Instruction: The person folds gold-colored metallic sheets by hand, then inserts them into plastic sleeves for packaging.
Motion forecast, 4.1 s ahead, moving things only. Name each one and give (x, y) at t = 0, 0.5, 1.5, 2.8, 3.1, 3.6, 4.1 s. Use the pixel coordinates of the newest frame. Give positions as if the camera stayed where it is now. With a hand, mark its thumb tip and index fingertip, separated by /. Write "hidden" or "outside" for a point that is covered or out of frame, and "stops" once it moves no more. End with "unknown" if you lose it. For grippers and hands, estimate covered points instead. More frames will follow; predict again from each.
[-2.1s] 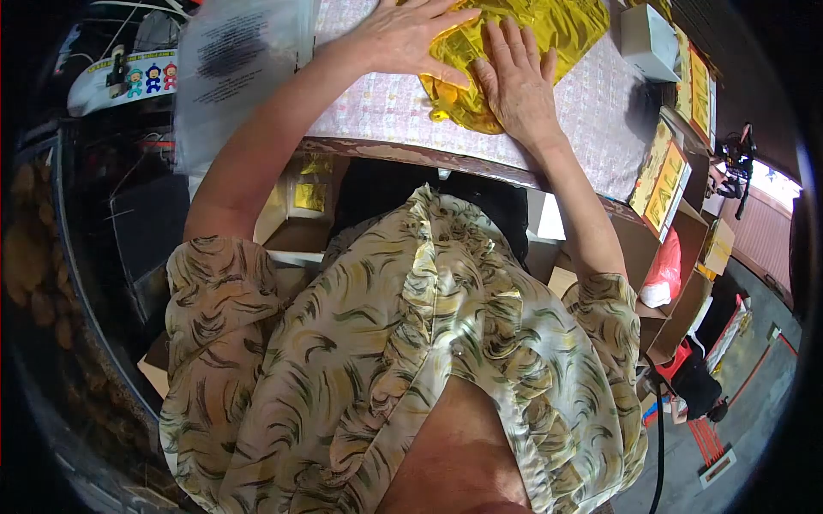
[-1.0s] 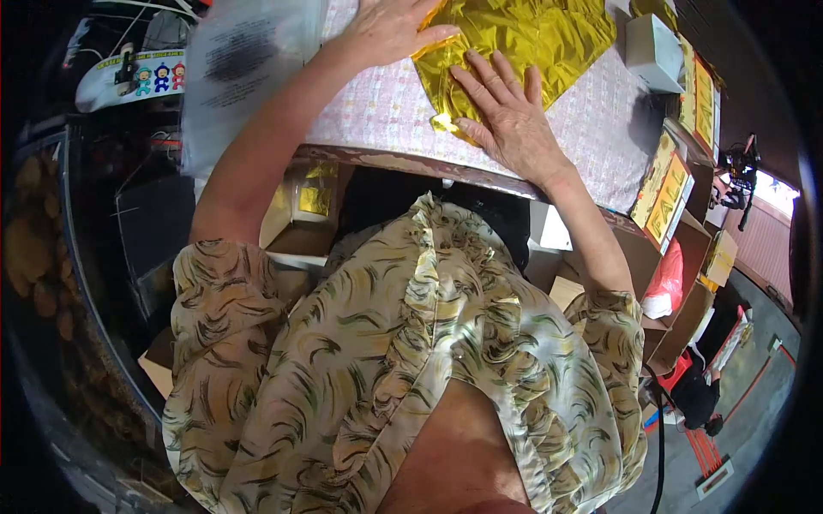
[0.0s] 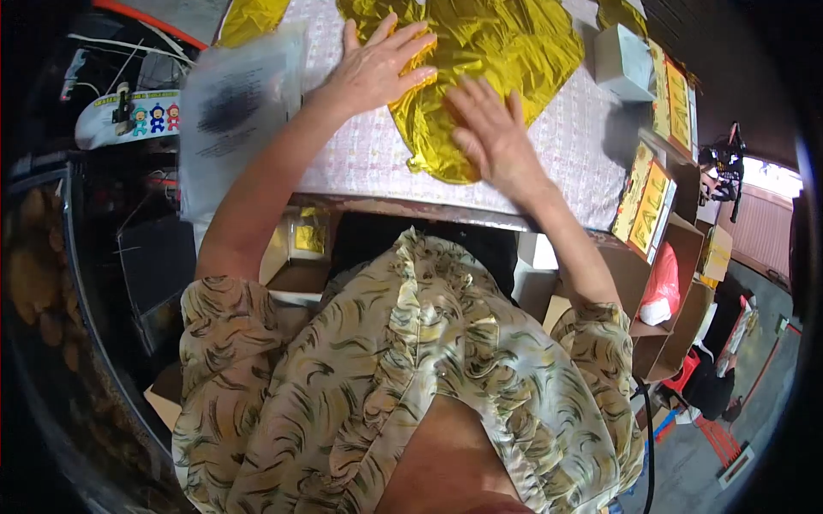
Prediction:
leaf-shaped gold foil balloon sheet: hidden hidden hidden (663, 33) (663, 33) (700, 63) (692, 65)
right hand: (457, 133)/(456, 88) (499, 109)/(493, 78) (498, 110)/(495, 77) (701, 111)/(706, 102) (713, 108)/(714, 107) (703, 83)/(693, 86) (679, 60)/(672, 64)

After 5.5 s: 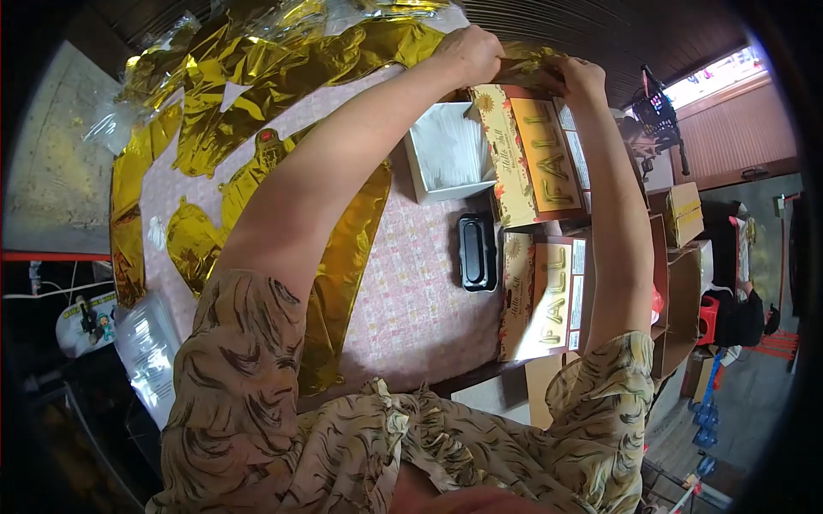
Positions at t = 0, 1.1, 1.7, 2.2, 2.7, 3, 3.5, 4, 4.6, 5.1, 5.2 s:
leaf-shaped gold foil balloon sheet: (517, 60) (490, 62) (446, 55) (386, 40) (124, 37) hidden outside outside (215, 414) (233, 337) (251, 335)
left hand: (499, 67)/(499, 57) (494, 39)/(480, 52) (438, 10)/(434, 11) outside unknown
right hand: (546, 52)/(547, 55) (488, 53)/(504, 46) (528, 63)/(537, 60) (437, 71)/(443, 71) (428, 50)/(434, 46) unknown

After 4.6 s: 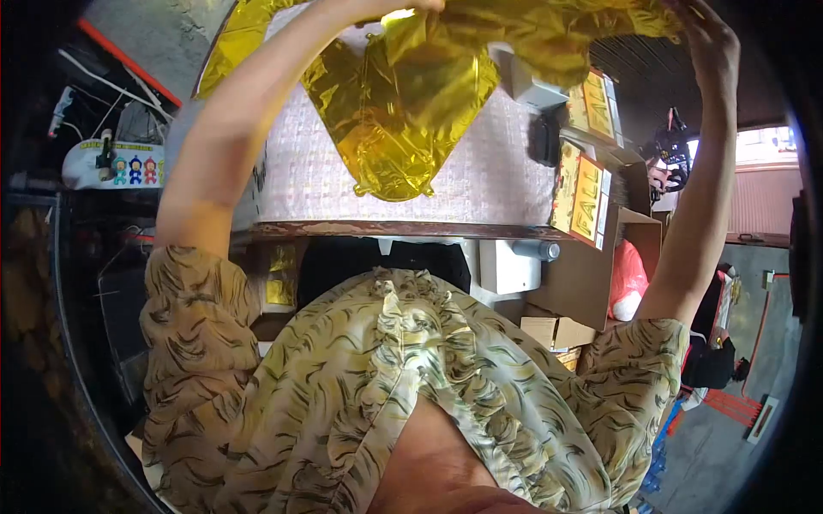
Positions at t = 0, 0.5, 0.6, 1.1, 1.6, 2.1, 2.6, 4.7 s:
leaf-shaped gold foil balloon sheet: (478, 53) (467, 54) (444, 82) (415, 93) (411, 107) (415, 93) (419, 94) (411, 102)

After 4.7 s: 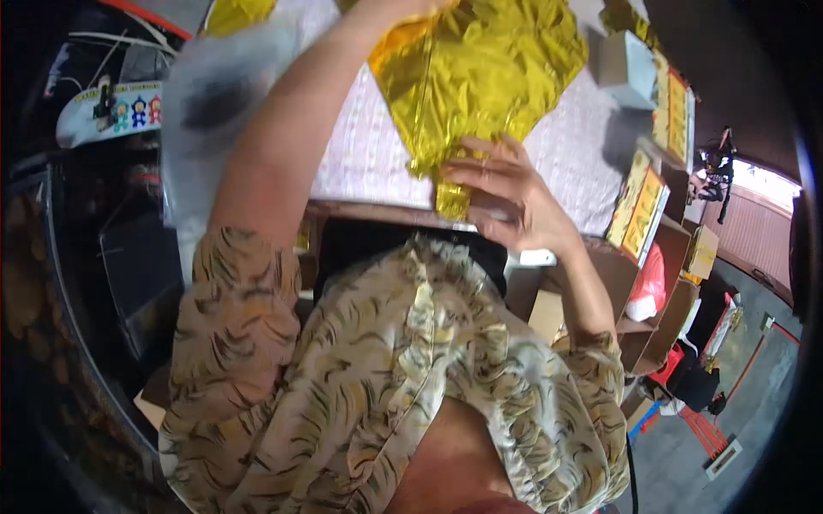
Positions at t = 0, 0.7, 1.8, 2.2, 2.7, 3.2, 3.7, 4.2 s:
leaf-shaped gold foil balloon sheet: (495, 71) (499, 47) (498, 45) (501, 45) (505, 47) (505, 41) (500, 40) (495, 48)
left hand: outside outside outside (455, 3)/outside (474, 3)/outside (431, 1)/outside (430, 22)/(433, 8) (430, 23)/(429, 7)
right hand: (471, 223)/(451, 179) (455, 127)/(469, 77) (454, 126)/(467, 76) (454, 127)/(468, 78) (455, 121)/(473, 75) (456, 114)/(472, 67) (456, 112)/(474, 66) (444, 111)/(464, 67)

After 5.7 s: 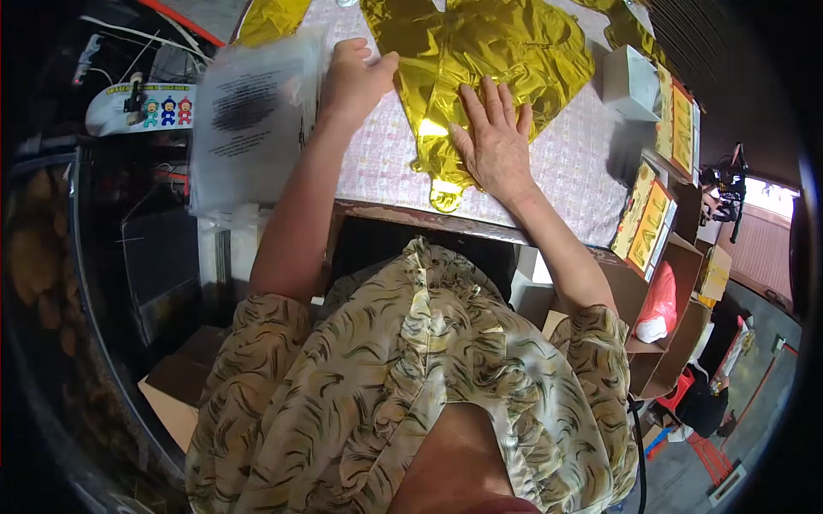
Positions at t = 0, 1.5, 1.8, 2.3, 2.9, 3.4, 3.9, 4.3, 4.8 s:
gold foil balloon sheet with long side lobe: (414, 64) (461, 74) (458, 76) (452, 80) (454, 73) (454, 70) (457, 71) (468, 54) (464, 72)
left hand: (397, 53)/(368, 45) (475, 41)/(473, 26) (473, 44)/(473, 28) (470, 46)/(471, 26) (472, 46)/(473, 30) (476, 40)/(477, 24) (473, 42)/(478, 27) (474, 23)/(483, 13) (499, 29)/(513, 16)

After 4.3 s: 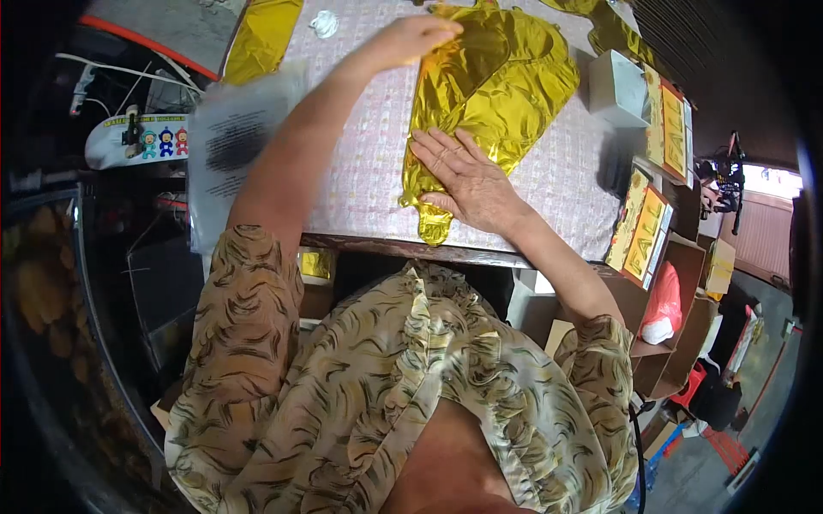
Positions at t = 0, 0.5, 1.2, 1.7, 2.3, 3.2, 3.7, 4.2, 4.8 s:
gold foil balloon sheet with long side lobe: (446, 80) (445, 97) (444, 106) (449, 106) (439, 110) stops
leaf-shaped gold foil balloon sheet: (499, 93) (499, 93) (499, 93) (500, 109) (486, 115) (486, 114) stops
left hand: (453, 45)/(461, 33) (478, 48)/(492, 33) (490, 61)/(490, 34) (487, 61)/(499, 46) (485, 61)/(492, 47) (487, 64)/(493, 48) (488, 63)/(478, 38) (480, 56)/(475, 41) (500, 41)/(509, 30)

